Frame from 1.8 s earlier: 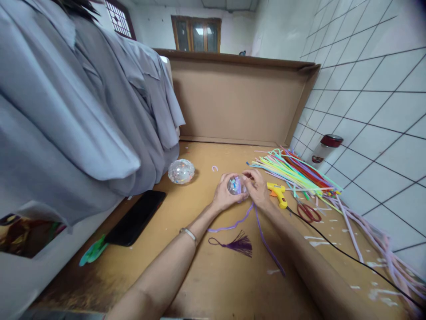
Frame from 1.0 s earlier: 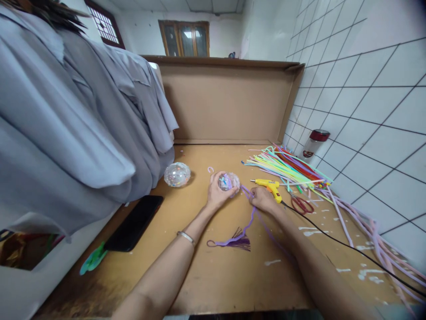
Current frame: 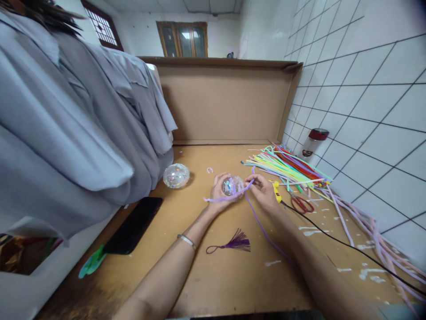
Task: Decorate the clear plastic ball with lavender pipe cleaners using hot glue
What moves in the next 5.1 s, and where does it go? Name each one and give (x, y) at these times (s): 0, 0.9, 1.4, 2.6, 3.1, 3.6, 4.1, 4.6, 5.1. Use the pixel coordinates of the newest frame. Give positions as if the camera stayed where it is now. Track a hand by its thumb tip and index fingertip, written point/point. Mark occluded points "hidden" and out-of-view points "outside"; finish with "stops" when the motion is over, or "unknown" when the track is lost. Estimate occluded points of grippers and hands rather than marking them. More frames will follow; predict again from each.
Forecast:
wavy lavender pipe cleaner: (230, 198) (235, 232) (235, 231) (234, 205) (238, 228) (226, 222) (222, 228) (217, 222) (216, 225)
right hand: (248, 183)/(246, 181) (243, 194)/(232, 185) (242, 194)/(232, 184) (243, 189)/(238, 188) (246, 189)/(242, 192) (244, 188)/(242, 193) (244, 189)/(242, 196) stops

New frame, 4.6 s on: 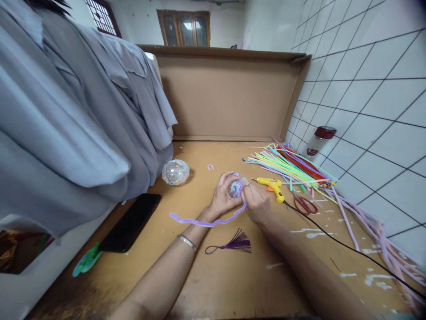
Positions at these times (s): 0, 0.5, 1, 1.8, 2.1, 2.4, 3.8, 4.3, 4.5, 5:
wavy lavender pipe cleaner: (217, 222) (216, 225) (217, 223) (220, 231) (218, 232) (216, 227) (219, 228) (221, 231) stops

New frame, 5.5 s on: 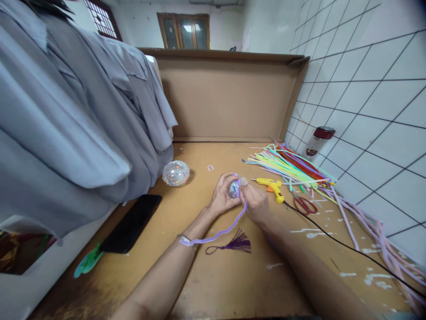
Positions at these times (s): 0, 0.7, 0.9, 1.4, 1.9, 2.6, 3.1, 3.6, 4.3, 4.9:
wavy lavender pipe cleaner: (224, 232) (230, 234) (231, 233) (243, 233) (240, 228) (238, 231) (233, 234) (238, 235) (272, 219) (246, 231)
right hand: (242, 191)/(240, 194) (242, 190)/(239, 192) (242, 190)/(239, 191) (246, 187)/(241, 187) (249, 188)/(241, 185) (245, 190)/(237, 186) (244, 193)/(237, 187) (245, 194)/(236, 186) (254, 190)/(249, 184) (272, 192)/(270, 188)

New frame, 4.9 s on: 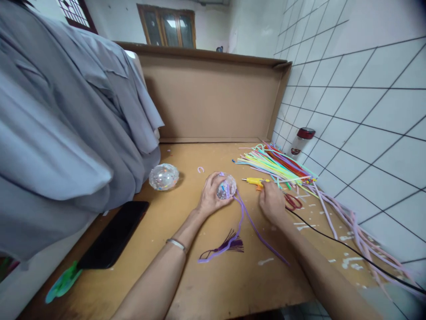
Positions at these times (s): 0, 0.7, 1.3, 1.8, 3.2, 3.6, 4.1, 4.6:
yellow hot glue gun: (260, 182) (264, 171) (256, 177) (254, 177) (256, 177) (256, 177) (261, 175) (259, 183)
right hand: (261, 191)/(259, 187) (261, 179)/(269, 175) (257, 184)/(259, 178) (257, 184)/(259, 181) (261, 183)/(259, 181) (261, 184)/(259, 181) (260, 182)/(265, 179) (258, 187)/(267, 184)

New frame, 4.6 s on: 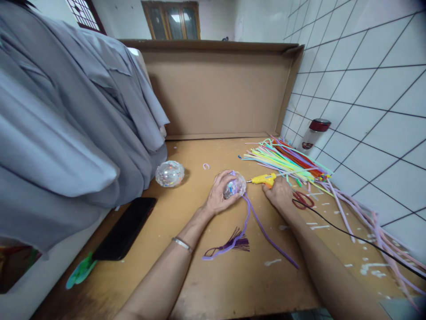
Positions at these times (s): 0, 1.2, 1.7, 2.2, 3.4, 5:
left hand: (239, 196)/(237, 179) (238, 193)/(238, 182) (237, 194)/(238, 182) (236, 192)/(236, 181) (232, 190)/(232, 179) (236, 190)/(236, 180)
right hand: (265, 184)/(275, 181) (239, 190)/(245, 186) (238, 189)/(245, 186) (237, 188)/(244, 183) (234, 187)/(243, 184) (248, 180)/(248, 179)

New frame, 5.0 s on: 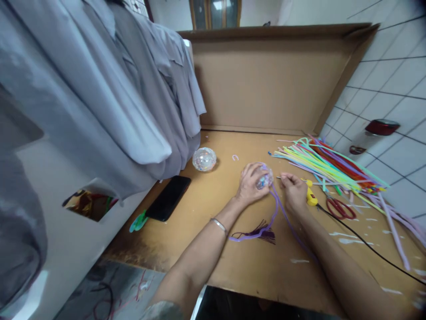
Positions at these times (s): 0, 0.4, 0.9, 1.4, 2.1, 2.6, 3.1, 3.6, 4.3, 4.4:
long lavender pipe cleaner: (294, 233) (294, 233) (294, 233) (294, 233) (294, 233) (294, 233) (294, 233) (355, 198) (388, 211) (361, 224)
left hand: (268, 185)/(270, 174) (268, 182)/(267, 171) (266, 182)/(267, 172) (267, 182)/(266, 171) (268, 182)/(267, 171) (257, 173)/(255, 165) (257, 173)/(253, 165) (260, 178)/(260, 169) (265, 181)/(265, 171) (265, 181)/(265, 171)
right hand: (282, 177)/(281, 176) (282, 174)/(281, 176) (281, 177)/(271, 171) (277, 178)/(267, 168) (281, 177)/(278, 179) (304, 168)/(301, 178) (274, 189)/(271, 191) (297, 170)/(290, 168) (286, 174)/(279, 173) (285, 174)/(278, 174)

